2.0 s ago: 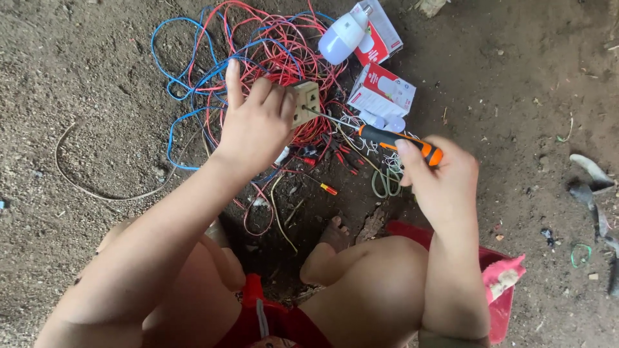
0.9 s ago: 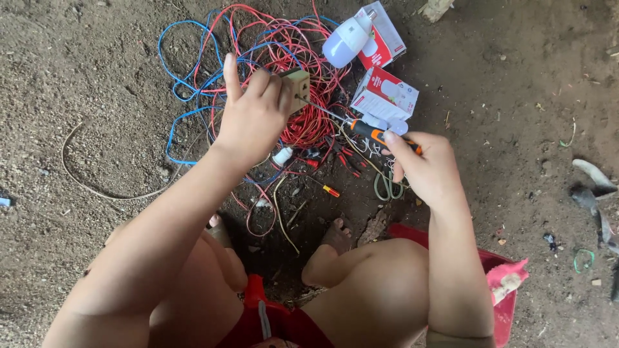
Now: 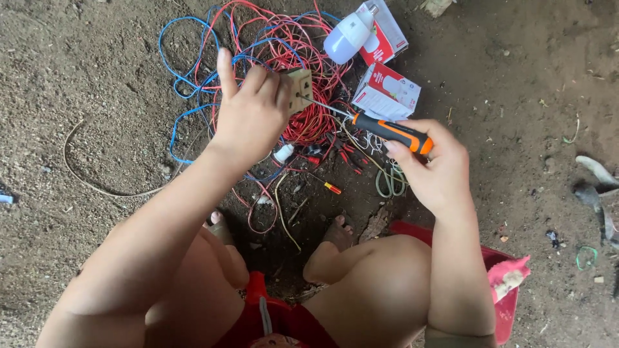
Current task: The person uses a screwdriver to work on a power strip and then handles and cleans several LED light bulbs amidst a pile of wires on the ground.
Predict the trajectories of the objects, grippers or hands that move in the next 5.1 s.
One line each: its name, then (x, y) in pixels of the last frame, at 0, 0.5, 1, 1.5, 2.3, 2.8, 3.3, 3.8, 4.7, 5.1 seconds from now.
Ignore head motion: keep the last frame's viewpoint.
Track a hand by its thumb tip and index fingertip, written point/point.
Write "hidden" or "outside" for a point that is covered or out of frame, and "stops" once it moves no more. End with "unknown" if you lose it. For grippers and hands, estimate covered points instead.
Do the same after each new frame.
beige power strip: (294, 92) (293, 96) (291, 107) (290, 107) (291, 108) (290, 107) (289, 104) (289, 99) (290, 103) (293, 105)
orange and black screwdriver: (373, 126) (372, 129) (367, 126) (364, 129) (358, 131) (361, 132) (363, 130) stops
left hand: (280, 96)/(283, 72) (281, 102)/(279, 78) (283, 123)/(277, 95) (283, 122)/(275, 98) (275, 115)/(277, 95) (277, 108)/(280, 93) (278, 100)/(281, 89) (277, 107)/(277, 88) (277, 104)/(278, 88) (285, 117)/(280, 88)
right hand: (393, 150)/(401, 128) (397, 137)/(396, 122) (391, 149)/(398, 124) (388, 147)/(398, 140) (381, 153)/(384, 122) (383, 150)/(388, 132) (383, 141)/(390, 146) (396, 133)/(394, 135) (392, 143)/(387, 154) (391, 148)/(403, 123)

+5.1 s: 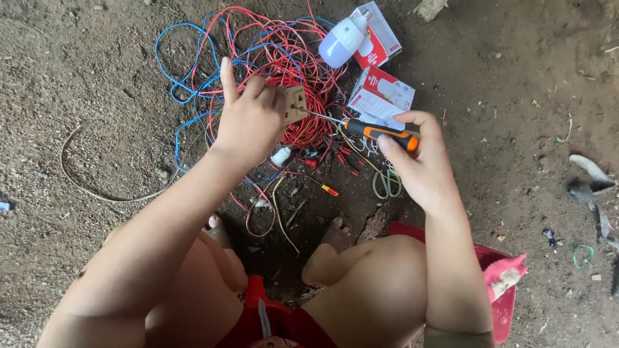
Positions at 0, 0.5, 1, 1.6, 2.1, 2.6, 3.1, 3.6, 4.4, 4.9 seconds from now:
beige power strip: (289, 105) (286, 105) (288, 105) (289, 115) (286, 114) (288, 116) (289, 118) (295, 121) (295, 117) (300, 119)
orange and black screwdriver: (362, 129) (357, 125) (361, 128) (357, 125) (357, 126) (362, 122) (362, 126) (371, 129) (372, 125) (375, 137)
left hand: (282, 118)/(277, 89) (273, 109)/(272, 95) (281, 111)/(278, 90) (282, 134)/(276, 103) (280, 130)/(276, 103) (284, 136)/(275, 105) (286, 133)/(279, 102) (286, 132)/(288, 105) (289, 135)/(284, 101) (291, 128)/(294, 100)
right hand: (386, 145)/(398, 121) (383, 148)/(389, 130) (397, 129)/(388, 154) (381, 144)/(382, 114) (381, 138)/(384, 129) (384, 136)/(387, 114) (382, 141)/(392, 130) (388, 131)/(401, 143) (397, 138)/(398, 109) (397, 143)/(413, 154)

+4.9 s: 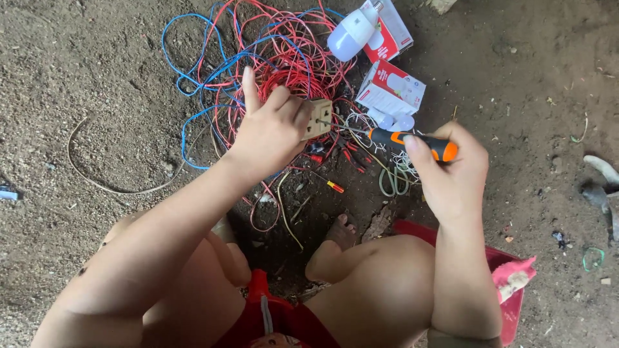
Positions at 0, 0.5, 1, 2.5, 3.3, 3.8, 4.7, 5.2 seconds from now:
orange and black screwdriver: (389, 138) (384, 132) (377, 131) (384, 131) (383, 133) (385, 127) (386, 127) (381, 133)
left hand: (302, 127)/(306, 99) (300, 130)/(297, 100) (294, 132)/(292, 99) (300, 133)/(296, 96) (296, 123)/(296, 95) (296, 126)/(293, 95) (295, 122)/(294, 96) (297, 129)/(298, 102)
right hand: (412, 145)/(428, 157) (407, 145)/(417, 125) (400, 151)/(394, 121) (427, 132)/(406, 125) (404, 153)/(405, 127) (424, 124)/(412, 122) (423, 127)/(414, 132) (412, 141)/(409, 112)

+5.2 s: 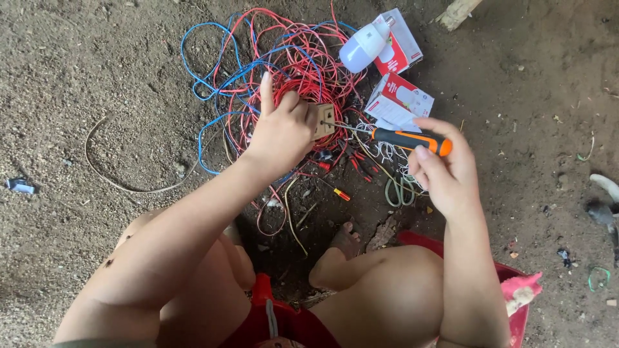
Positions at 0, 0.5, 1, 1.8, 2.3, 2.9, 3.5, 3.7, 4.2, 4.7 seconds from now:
right hand: (422, 146)/(420, 118) (413, 150)/(420, 140) (425, 131)/(422, 148) (410, 147)/(418, 145) (403, 148)/(424, 118) (406, 138)/(413, 163) (415, 150)/(413, 126) (412, 147)/(409, 135) (410, 143)/(424, 114) (397, 151)/(404, 154)

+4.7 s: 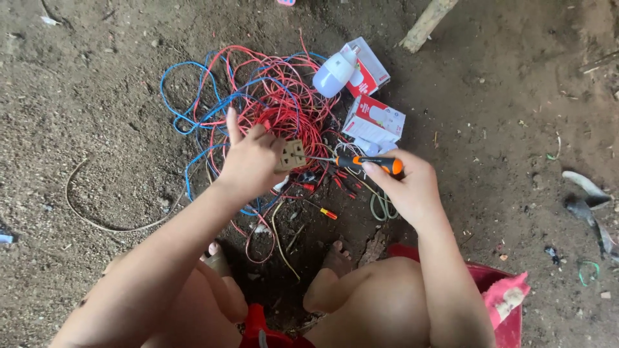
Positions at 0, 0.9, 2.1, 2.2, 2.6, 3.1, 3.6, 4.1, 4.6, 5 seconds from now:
beige power strip: (287, 156) (284, 151) (283, 153) (283, 152) (279, 151) (280, 151) (280, 148) (277, 149) (281, 140) (286, 138)
orange and black screwdriver: (352, 162) (348, 160) (353, 160) (353, 159) (347, 156) (350, 160) (351, 154) (347, 158) (356, 146) (356, 152)
left hand: (282, 171)/(278, 142) (280, 167)/(275, 136) (276, 169)/(274, 138) (277, 169)/(275, 139) (274, 169)/(269, 137) (274, 169)/(271, 138) (275, 166)/(270, 135) (271, 165)/(271, 134) (278, 160)/(276, 127) (279, 155)/(279, 123)
right hand: (366, 169)/(373, 172) (367, 177)/(367, 153) (372, 159)/(378, 174) (374, 155)/(379, 177) (371, 173)/(373, 147) (373, 165)/(375, 172) (378, 166)/(376, 145) (369, 157)/(373, 173) (377, 165)/(384, 135) (377, 161)/(381, 164)

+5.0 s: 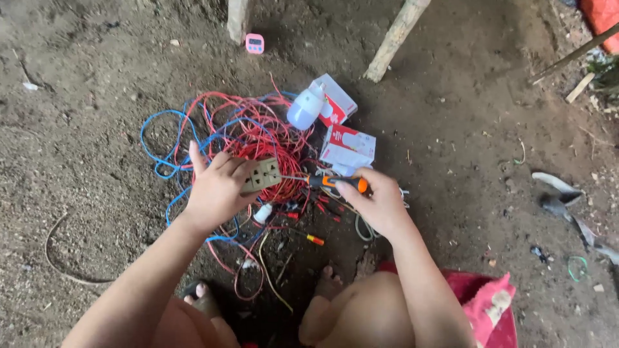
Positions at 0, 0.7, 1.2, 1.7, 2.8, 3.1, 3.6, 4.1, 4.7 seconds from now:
beige power strip: (259, 176) (256, 173) (258, 173) (258, 176) (254, 170) (244, 182) (223, 175) (228, 189) (242, 199)
orange and black screwdriver: (323, 181) (318, 179) (321, 173) (324, 179) (359, 153) (356, 154) (353, 159) (349, 188) (353, 218)
left hand: (255, 193)/(251, 163) (255, 189)/(248, 162) (256, 189)/(249, 162) (256, 190)/(251, 163) (253, 188)/(239, 157) (251, 197)/(235, 178) (232, 191)/(209, 172) (234, 201)/(222, 184) (244, 209)/(237, 196)
right hand: (343, 186)/(348, 189) (338, 190)/(343, 176) (340, 180)/(352, 150) (345, 176)/(349, 194) (387, 152)/(372, 173) (384, 153)/(371, 173) (377, 165)/(372, 181) (363, 189)/(357, 202) (362, 221)/(353, 229)

